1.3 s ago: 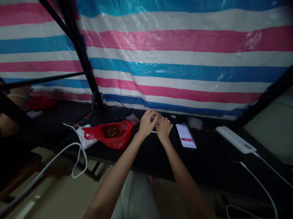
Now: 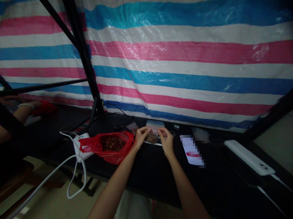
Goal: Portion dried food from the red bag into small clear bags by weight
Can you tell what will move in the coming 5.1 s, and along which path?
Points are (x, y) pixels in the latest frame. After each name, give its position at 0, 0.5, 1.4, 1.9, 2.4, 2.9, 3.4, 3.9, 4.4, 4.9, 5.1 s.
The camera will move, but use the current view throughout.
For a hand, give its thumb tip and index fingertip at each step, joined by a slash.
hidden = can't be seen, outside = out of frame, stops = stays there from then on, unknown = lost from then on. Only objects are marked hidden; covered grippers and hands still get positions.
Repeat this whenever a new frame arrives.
small clear zip bag of dried food: (152, 136) (152, 137) (151, 137) (152, 138) (153, 139) (154, 140) (155, 141) (154, 141) (155, 142) (153, 138) (153, 138)

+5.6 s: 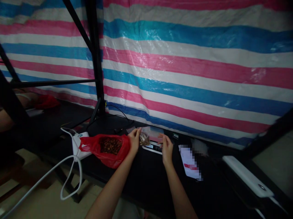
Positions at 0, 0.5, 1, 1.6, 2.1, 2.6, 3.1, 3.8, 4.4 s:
small clear zip bag of dried food: (145, 137) (134, 131) (135, 131) (130, 133) stops
small clear zip bag: hidden (197, 145) (198, 145) (147, 132) (147, 134) (147, 136) (150, 134) (150, 134) (155, 139)
left hand: (140, 129)/(141, 132) (132, 130)/(125, 124) (136, 132)/(135, 127) (152, 140)/(150, 138) (152, 140)/(152, 140) (154, 142)/(153, 142) (153, 142)/(154, 142) (152, 141)/(150, 143) (152, 145)/(157, 138)
right hand: (163, 136)/(159, 134) (201, 147)/(198, 140) (204, 149)/(202, 148) (153, 137)/(151, 136) (154, 140)/(153, 136) (156, 139)/(154, 138) (156, 140)/(155, 139) (156, 140)/(155, 139) (158, 140)/(157, 139)

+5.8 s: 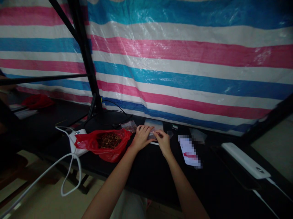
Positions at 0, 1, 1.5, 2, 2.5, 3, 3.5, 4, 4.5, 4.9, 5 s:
small clear zip bag: (152, 134) (153, 133) (155, 129) (155, 126) stops
small clear plastic scoop cup: (170, 134) (170, 134) (170, 134) (171, 134) (167, 126) (104, 141) (109, 138) (107, 140) (107, 140) (117, 131) (131, 125)
left hand: (156, 140)/(155, 128) (153, 136)/(153, 127) (153, 132)/(152, 124) (161, 125)/(157, 113) (90, 162)/(90, 149) (87, 167)/(84, 163) (100, 143)/(95, 143) (93, 146)/(100, 141) (94, 145)/(101, 140) (94, 148)/(86, 144) (105, 149)/(84, 146)
right hand: (154, 132)/(153, 133) (152, 134)/(152, 133) (166, 130)/(163, 125) (169, 136)/(172, 129) (162, 128)/(171, 120) (111, 143)/(100, 137) (118, 139)/(111, 138) (114, 142)/(107, 138) (109, 144)/(107, 138) (117, 136)/(119, 128) (132, 128)/(133, 121)

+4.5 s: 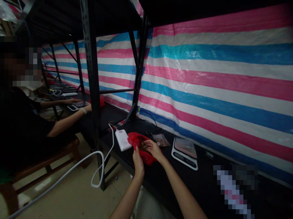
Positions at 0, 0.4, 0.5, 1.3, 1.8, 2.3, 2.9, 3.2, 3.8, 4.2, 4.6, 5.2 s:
small clear zip bag: (185, 147) (185, 147) (185, 147) (189, 147) (190, 146) (189, 142) (188, 143) (188, 141) (191, 146) (186, 146) stops
small clear plastic scoop cup: (145, 145) (157, 140) (170, 138) (207, 146) (206, 146) (200, 145) (198, 145) (205, 144) (205, 146) (198, 143) (166, 140) (145, 144)
left hand: (137, 146)/(139, 143) (138, 148)/(130, 143) (148, 152)/(136, 144) (194, 152)/(192, 141) (193, 150)/(191, 139) (196, 147)/(195, 142) (195, 148)/(194, 142) (194, 144)/(193, 139) (197, 149)/(195, 138) (158, 172)/(162, 172) (133, 152)/(129, 146) (140, 147)/(137, 141)
right hand: (146, 149)/(144, 143) (156, 144)/(157, 137) (170, 142)/(170, 135) (211, 150)/(209, 147) (210, 149)/(208, 145) (201, 146)/(202, 143) (198, 145)/(200, 139) (207, 147)/(210, 142) (208, 148)/(207, 146) (198, 146)/(200, 143) (169, 143)/(167, 136) (148, 145)/(145, 141)

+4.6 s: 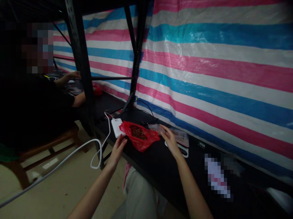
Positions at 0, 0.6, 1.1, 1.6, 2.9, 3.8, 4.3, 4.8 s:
small clear zip bag: (180, 137) (180, 137) (180, 137) (180, 137) (183, 132) (181, 127) (179, 128) (178, 129)
small clear plastic scoop cup: (159, 129) (139, 132) (138, 133) (138, 131) (196, 139) (189, 128) (195, 143) (193, 143)
left hand: (126, 140)/(123, 134) (134, 135)/(131, 130) (132, 137)/(132, 133) (132, 137)/(130, 132) (186, 135)/(186, 128) (183, 127)/(184, 126) (183, 130)/(183, 128) (182, 130)/(181, 127)
right hand: (162, 132)/(161, 126) (142, 134)/(140, 130) (139, 135)/(137, 129) (138, 133)/(138, 127) (195, 141)/(195, 136) (192, 126)/(189, 126) (202, 140)/(201, 135) (190, 143)/(196, 138)

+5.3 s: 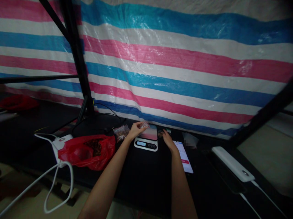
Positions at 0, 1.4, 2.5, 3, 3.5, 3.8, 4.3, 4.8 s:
small clear zip bag: (144, 125) (143, 124) (151, 129) (146, 131) stops
small clear plastic scoop cup: (160, 133) (147, 120) (163, 129) (157, 127) (98, 144) (98, 145) (97, 152) (96, 151)
left hand: (148, 127)/(147, 124) (147, 127)/(147, 122) (154, 133)/(153, 121) (86, 186)/(93, 179) (79, 165)/(74, 157) (87, 159)/(86, 153) (89, 161)/(91, 154) (83, 160)/(85, 154)
right hand: (162, 134)/(162, 129) (151, 122)/(143, 119) (163, 132)/(165, 126) (156, 130)/(160, 123) (100, 145)/(95, 140) (101, 144)/(100, 143) (103, 150)/(97, 151) (102, 156)/(90, 156)

